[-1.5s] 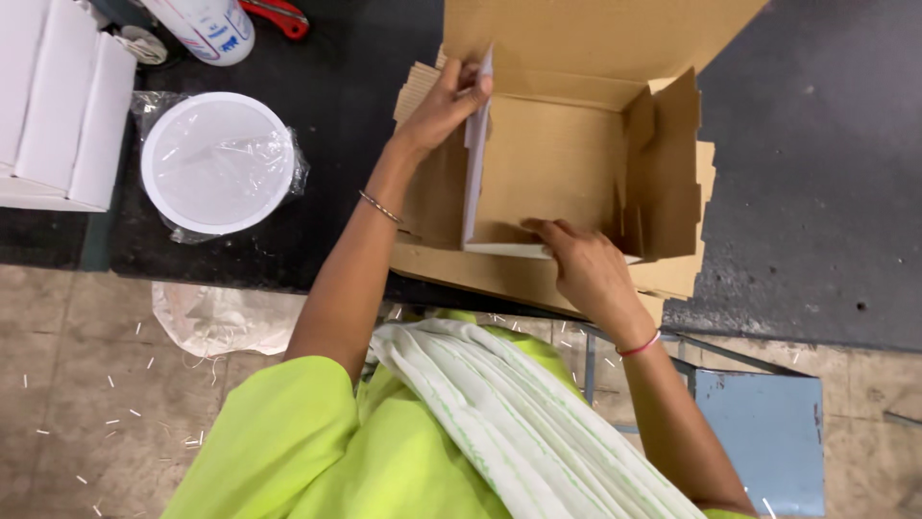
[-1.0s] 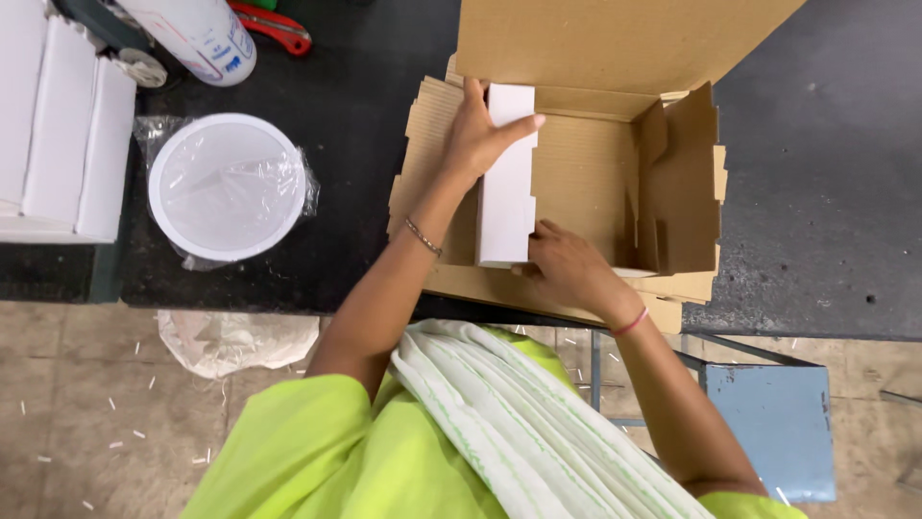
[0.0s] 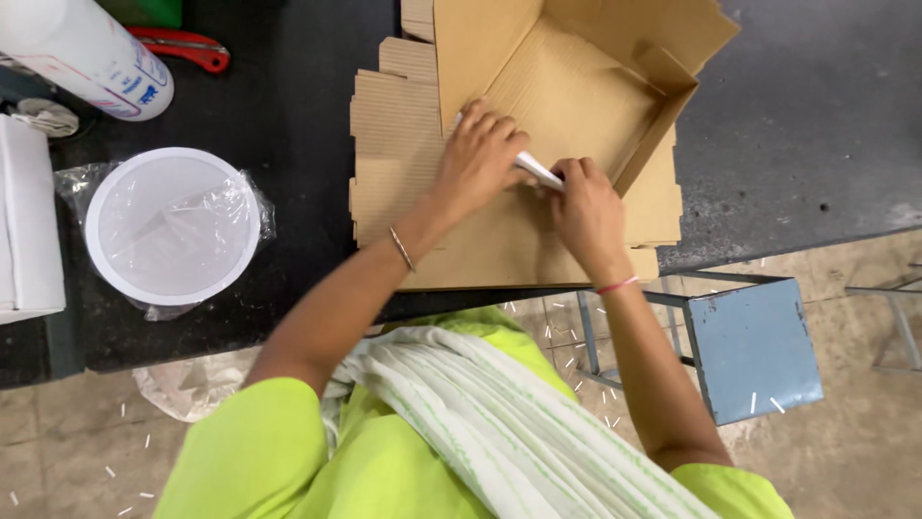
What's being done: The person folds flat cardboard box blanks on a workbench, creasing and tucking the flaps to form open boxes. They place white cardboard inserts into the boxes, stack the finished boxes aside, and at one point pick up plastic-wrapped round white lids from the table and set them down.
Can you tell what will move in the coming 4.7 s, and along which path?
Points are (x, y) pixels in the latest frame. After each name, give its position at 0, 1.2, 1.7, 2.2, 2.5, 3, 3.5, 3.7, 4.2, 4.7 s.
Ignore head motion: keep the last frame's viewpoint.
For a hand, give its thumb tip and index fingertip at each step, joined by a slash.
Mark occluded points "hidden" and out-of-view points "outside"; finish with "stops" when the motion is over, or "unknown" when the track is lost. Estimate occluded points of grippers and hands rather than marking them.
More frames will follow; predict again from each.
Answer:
white and brown cardboard box: (576, 87) (503, 111) (511, 107) (508, 96) (507, 82) (500, 89) (502, 84) (505, 120) (520, 136) (520, 136)
plastic-wrapped round white lid: (173, 226) (173, 226) (173, 226) (173, 226) (173, 226) (173, 226) (173, 226) (173, 226) (173, 226) (161, 191)
left hand: (533, 184)/(522, 144) (553, 256)/(518, 203) (496, 224)/(495, 198) (508, 196)/(500, 193) (500, 156)/(483, 124) (511, 177)/(505, 162) (522, 165)/(509, 164) (595, 192)/(574, 145) (125, 189)/(45, 194) (101, 188)/(52, 166)
right hand: (556, 195)/(556, 174) (622, 171)/(618, 160) (640, 187)/(591, 160) (627, 167)/(588, 151) (599, 129)/(573, 106) (552, 173)/(544, 144) (537, 167)/(547, 149) (596, 141)/(588, 114) (358, 210)/(342, 180) (236, 173)/(274, 144)

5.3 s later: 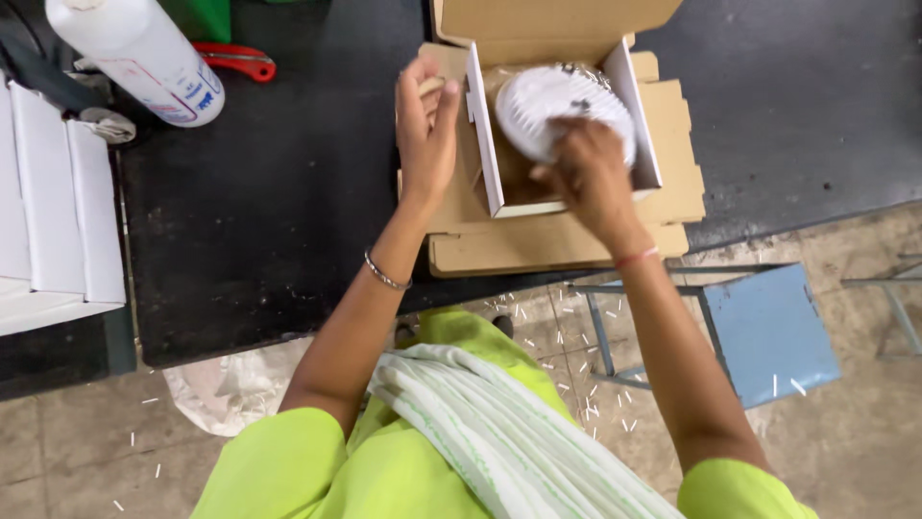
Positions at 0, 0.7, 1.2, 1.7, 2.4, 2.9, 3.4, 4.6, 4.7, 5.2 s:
white and brown cardboard box: (559, 123) (544, 96) (569, 108) (556, 115) (588, 5) (581, 2) (582, 3) (572, 12) (571, 15) (562, 15)
plastic-wrapped round white lid: (562, 115) (625, 145) (625, 145) hidden hidden hidden hidden hidden hidden hidden
right hand: (556, 168)/(559, 155) outside (686, 92)/(663, 61) (628, 201)/(628, 130) outside outside outside outside outside (659, 24)/outside

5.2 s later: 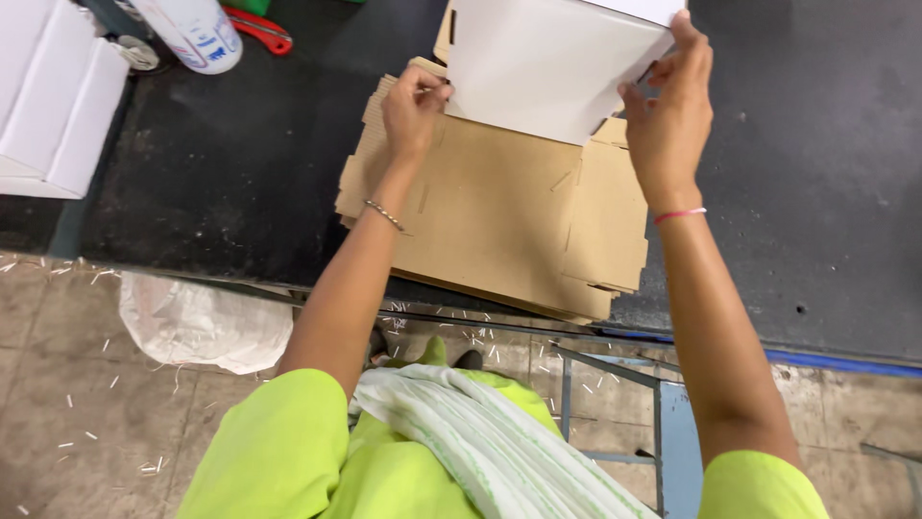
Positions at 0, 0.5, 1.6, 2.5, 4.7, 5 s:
white and brown cardboard box: (547, 65) (535, 73) (531, 92) (571, 87) hidden hidden
left hand: (449, 86)/(436, 88) (434, 78)/(430, 85) (510, 175)/(509, 157) (481, 49)/(469, 12) unknown
right hand: (625, 91)/(678, 16) (644, 79)/(685, 17) (668, 86)/(675, 84) (705, 284)/(667, 255) (407, 157)/(437, 123) (624, 249)/(673, 244)

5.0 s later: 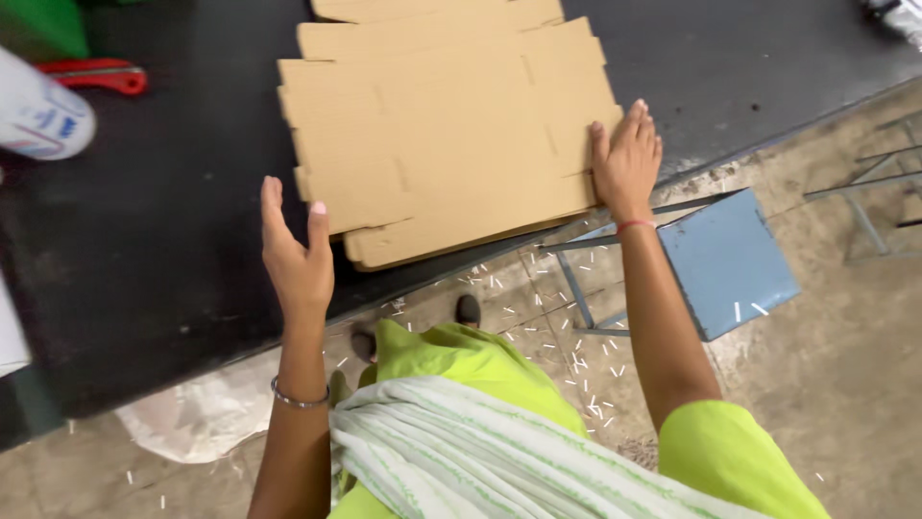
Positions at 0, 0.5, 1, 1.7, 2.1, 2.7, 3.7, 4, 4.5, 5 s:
brown cardboard box blank: (461, 123) (465, 100) (458, 89) (458, 101) (451, 106) (448, 113) (451, 121) (455, 131) (451, 124) (463, 102)
left hand: (313, 207)/(267, 180) (326, 187)/(270, 172) (388, 168)/(380, 138) (393, 70)/(349, 60) (354, 53)/(328, 41) (387, 76)/(376, 53) (279, 213)/(293, 199) (466, 264)/(441, 223) (423, 214)/(412, 189) (287, 138)/(311, 124)
right hand: (588, 125)/(629, 98) (627, 110)/(634, 76) (557, 133)/(560, 102) (540, 32)/(517, 48) (515, 40)/(529, 21) (475, 70)/(484, 46) (655, 112)/(602, 125) (499, 269)/(502, 229) (489, 261)/(483, 229) (521, 201)/(494, 187)

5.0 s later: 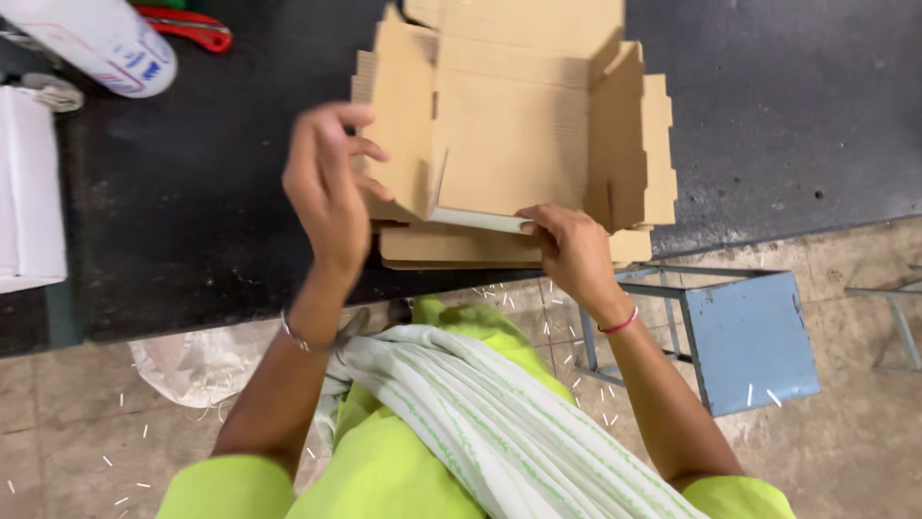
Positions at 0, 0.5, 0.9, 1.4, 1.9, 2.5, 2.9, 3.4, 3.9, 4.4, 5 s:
brown cardboard box blank: (511, 130) (510, 159) (515, 184) (517, 180) (528, 168) (549, 126) (557, 121) (554, 125) (574, 129) (569, 125) (504, 122)
left hand: (337, 137)/(362, 127) (398, 29)/(434, 42) (401, 71)/(438, 99) (418, 87)/(424, 96) (447, 109)/(439, 91) (468, 79)/(439, 76) (490, 79)/(441, 69) (461, 87)/(434, 67) (520, 193)/(524, 159) (533, 190)/(517, 173) (457, 97)/(454, 77)
right hand: (545, 237)/(521, 217) (553, 274)/(529, 257) (598, 200)/(599, 173) (644, 107)/(622, 111) (553, 279)/(537, 261) (541, 225)/(525, 207) (541, 225)/(534, 202) (501, 222)/(531, 178) (557, 213)/(550, 189) (537, 204)/(559, 201) (662, 151)/(658, 126)

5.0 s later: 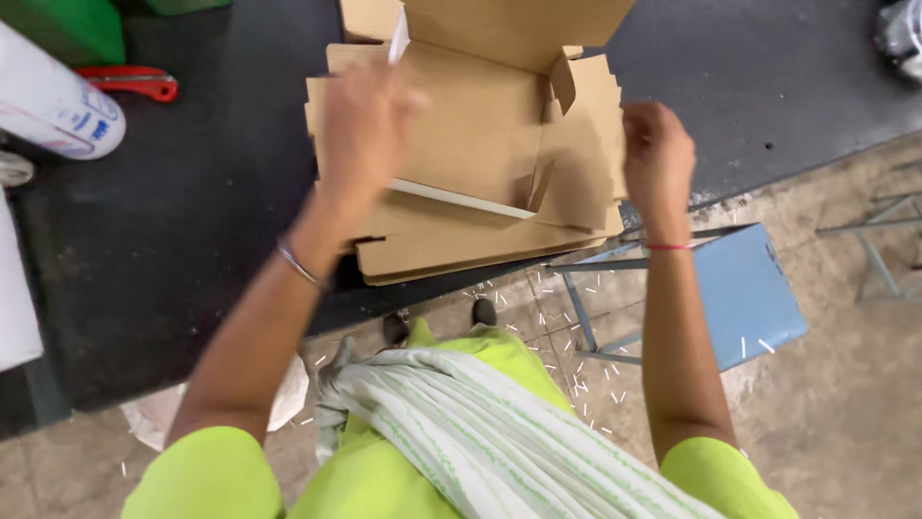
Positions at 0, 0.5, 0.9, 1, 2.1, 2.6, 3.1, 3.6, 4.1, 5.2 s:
brown cardboard box blank: (468, 123) (449, 106) (460, 89) (461, 92) (476, 127) (461, 99) (487, 112) (421, 73) hidden hidden
left hand: (417, 105)/(411, 86) (495, 201)/(496, 195) (498, 197)/(463, 187) (511, 205)/(469, 185) (484, 153)/(463, 145) (493, 141)/(471, 151) (513, 208)/(493, 155) (178, 235)/(164, 220) (210, 414)/(187, 400) outside
right hand: (626, 127)/(617, 103) (596, 153)/(577, 139) (578, 133)/(547, 112) (580, 131)/(543, 115) (509, 145)/(506, 117) (501, 150)/(512, 121) (551, 149)/(532, 122) (400, 197)/(369, 155) (227, 364)/(185, 368) outside

